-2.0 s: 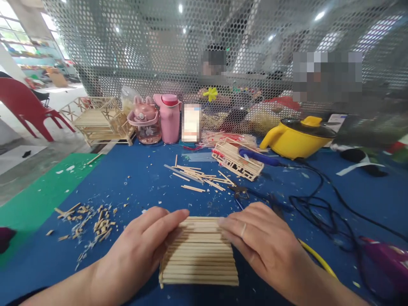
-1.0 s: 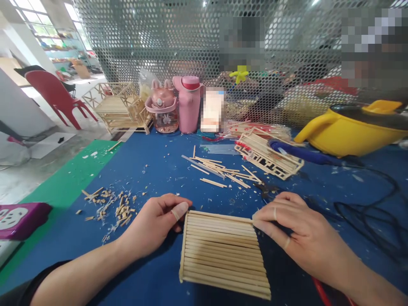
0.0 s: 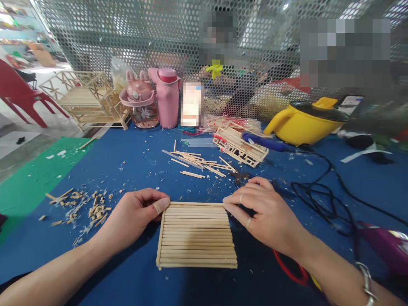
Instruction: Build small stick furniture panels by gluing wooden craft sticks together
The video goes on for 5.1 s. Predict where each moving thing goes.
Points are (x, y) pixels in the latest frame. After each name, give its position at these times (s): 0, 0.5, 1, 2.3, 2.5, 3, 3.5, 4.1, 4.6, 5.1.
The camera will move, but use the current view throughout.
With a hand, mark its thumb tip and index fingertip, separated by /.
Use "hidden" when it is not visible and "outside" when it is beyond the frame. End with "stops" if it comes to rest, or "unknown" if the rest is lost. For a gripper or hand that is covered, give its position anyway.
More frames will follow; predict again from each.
wooden stick panel: (196, 236) (196, 236) (197, 235) (196, 235) (197, 236) (198, 234) (197, 234) (195, 207) (202, 224) (201, 248)
long wooden stick: (196, 204) (196, 205) (195, 204) (195, 203) (196, 204) (195, 203) (194, 204) (196, 209) (203, 230) (204, 242)
left hand: (173, 198)/(171, 205) (174, 198)/(172, 205) (172, 199)/(171, 206) (169, 201)/(168, 202) (171, 202)/(169, 205) (170, 201)/(171, 201) (165, 199)/(163, 189) (159, 209)/(156, 179) (158, 227)/(167, 211) (157, 242)/(162, 236)
right hand: (228, 201)/(226, 208) (226, 201)/(223, 209) (225, 200)/(220, 205) (223, 198)/(220, 200) (223, 199)/(220, 203) (221, 200)/(219, 206) (228, 198)/(220, 189) (248, 228)/(247, 217) (250, 253)/(248, 253) (256, 258)/(248, 265)

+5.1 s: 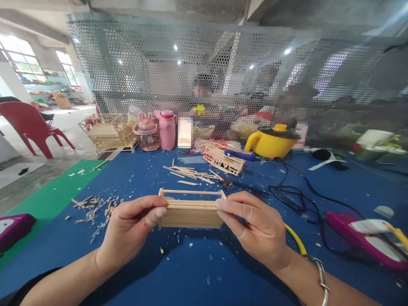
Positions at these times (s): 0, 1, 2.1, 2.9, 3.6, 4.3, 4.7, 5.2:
wooden stick panel: (191, 211) (190, 207) (190, 206) (199, 208) (195, 211) (194, 225) (188, 223) (188, 228)
long wooden stick: (192, 203) (190, 202) (191, 197) (200, 201) (196, 204) (194, 198) (189, 196) (189, 202)
left hand: (164, 207)/(166, 204) (166, 211)/(167, 200) (164, 205)/(152, 195) (167, 202)/(173, 203) (160, 199)/(160, 207) (172, 193)/(174, 193) (171, 197)/(174, 203) (171, 198)/(171, 203)
right hand: (223, 210)/(214, 205) (220, 207)/(216, 205) (217, 207)/(218, 191) (213, 208)/(211, 188) (212, 213)/(208, 192) (208, 214)/(203, 203) (217, 191)/(206, 192) (211, 201)/(208, 202)

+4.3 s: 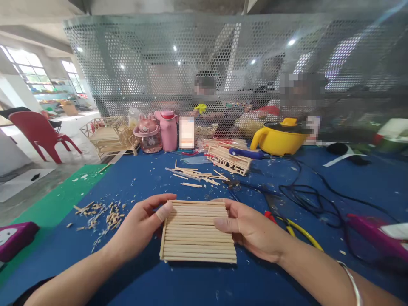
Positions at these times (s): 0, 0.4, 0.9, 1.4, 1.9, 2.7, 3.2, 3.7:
wooden stick panel: (198, 232) (191, 229) (192, 235) (188, 210) (185, 213) (160, 175) (139, 165) (142, 169)
long wooden stick: (198, 202) (192, 199) (192, 206) (182, 187) (181, 192) hidden hidden hidden
left hand: (173, 197)/(176, 196) (172, 201)/(175, 208) (172, 202)/(173, 208) (161, 197)/(164, 197) (161, 189)/(158, 186) (149, 180)/(152, 174) (123, 173)/(126, 164) (125, 177)/(129, 162)
right hand: (213, 220)/(207, 207) (222, 194)/(210, 195) (216, 205)/(213, 206) (226, 188)/(221, 180) (221, 198)/(214, 196) (221, 217)/(215, 201) (198, 243)/(211, 207) (164, 199)/(156, 193)

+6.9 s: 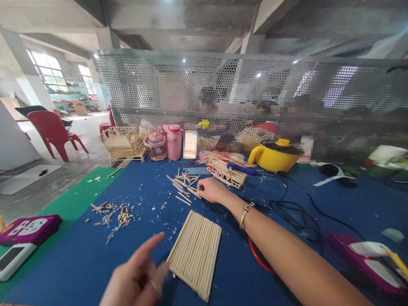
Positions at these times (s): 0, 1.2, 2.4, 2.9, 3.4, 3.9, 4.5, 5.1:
short wooden stick: hidden hidden (207, 215) (203, 217) (204, 218) (210, 204) stops
left hand: (168, 258)/(161, 233) (190, 175)/(190, 170) (200, 198)/(204, 193) (197, 209)/(195, 216) (198, 210)/(195, 217) (172, 180)/(176, 178) stops
right hand: (197, 192)/(198, 188) (233, 217)/(230, 219) (218, 219)/(217, 226) (216, 219)/(213, 227) (216, 221)/(214, 228) (219, 206)/(214, 205) (216, 209)/(213, 210) (218, 211)/(213, 211)

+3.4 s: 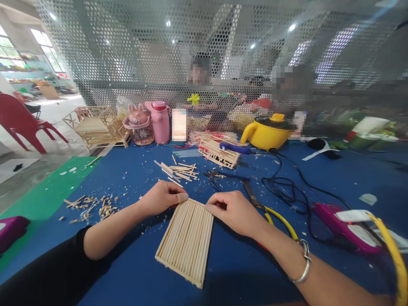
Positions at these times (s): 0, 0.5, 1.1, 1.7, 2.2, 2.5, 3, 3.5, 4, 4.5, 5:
short wooden stick: (197, 202) (202, 188) stops
short wooden stick: hidden hidden hidden hidden hidden hidden (201, 195) (196, 201) (193, 203) (195, 203) (186, 193)
left hand: (189, 196)/(187, 202) (160, 165)/(165, 163) stops
right hand: (209, 206)/(208, 212) (212, 189)/(207, 188) (210, 192)/(206, 193) (211, 194)/(206, 195) (211, 195)/(205, 195) (210, 196)/(205, 196) (211, 199)/(206, 193) (209, 204)/(207, 213) (200, 197)/(196, 195) (200, 174)/(198, 178) (190, 164)/(190, 164)

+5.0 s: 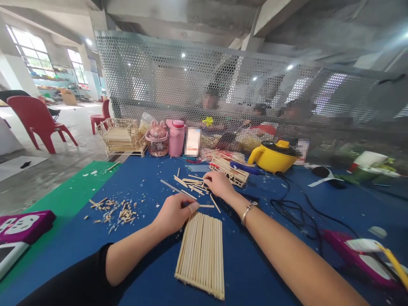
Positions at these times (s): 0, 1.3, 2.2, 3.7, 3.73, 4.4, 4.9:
short wooden stick: (204, 206) (208, 217) (206, 216) (205, 216) (205, 217) (204, 215) (209, 217)
left hand: (197, 202)/(196, 207) (199, 210)/(195, 216) (197, 212)/(195, 214) (199, 212)/(195, 216) (200, 212)/(195, 216) (196, 202)/(195, 207) (203, 213)/(197, 218)
right hand: (204, 179)/(204, 179) (225, 210)/(221, 218) (218, 218)/(216, 223) (218, 221)/(215, 224) (218, 221)/(214, 224) (219, 219)/(216, 224) (222, 211)/(221, 221)

